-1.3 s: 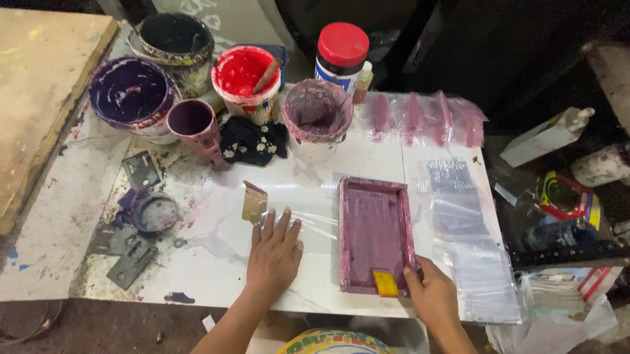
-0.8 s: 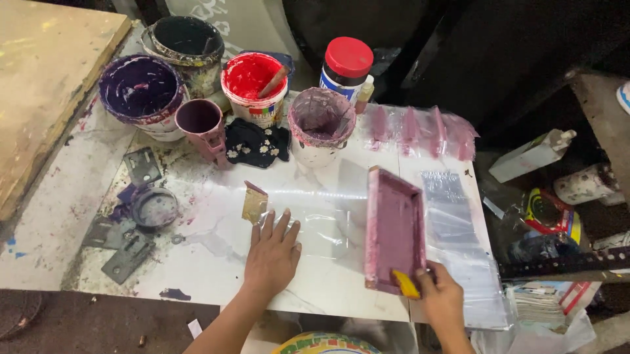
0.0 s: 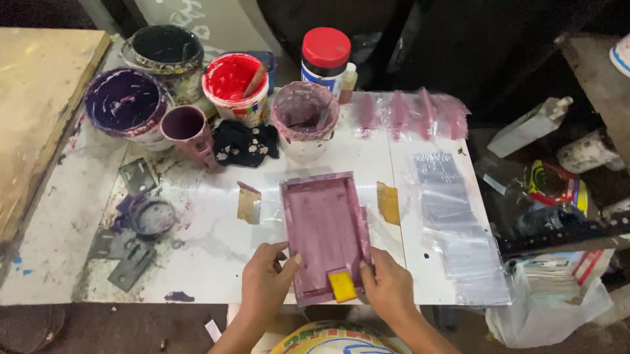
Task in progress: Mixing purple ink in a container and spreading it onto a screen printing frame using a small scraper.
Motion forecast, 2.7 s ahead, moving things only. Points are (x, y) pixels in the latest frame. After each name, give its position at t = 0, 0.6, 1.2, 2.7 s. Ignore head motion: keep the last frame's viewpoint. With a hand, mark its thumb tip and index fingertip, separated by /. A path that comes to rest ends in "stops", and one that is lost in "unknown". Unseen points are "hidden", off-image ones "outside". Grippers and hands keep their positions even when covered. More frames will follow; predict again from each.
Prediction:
purple-stained screen printing frame: (326, 237) (312, 239) (325, 229) (327, 234)
small yellow scraper: (342, 286) (327, 280) stops
clear plastic bag: (347, 229) (370, 233) (372, 237) (376, 235)
left hand: (298, 259)/(291, 244) (281, 253)/(272, 244) (292, 244)/(286, 236) (296, 250)/(290, 240)
right hand: (365, 265)/(369, 250) (385, 261)/(387, 242) (373, 288)/(371, 267) (376, 266)/(380, 244)

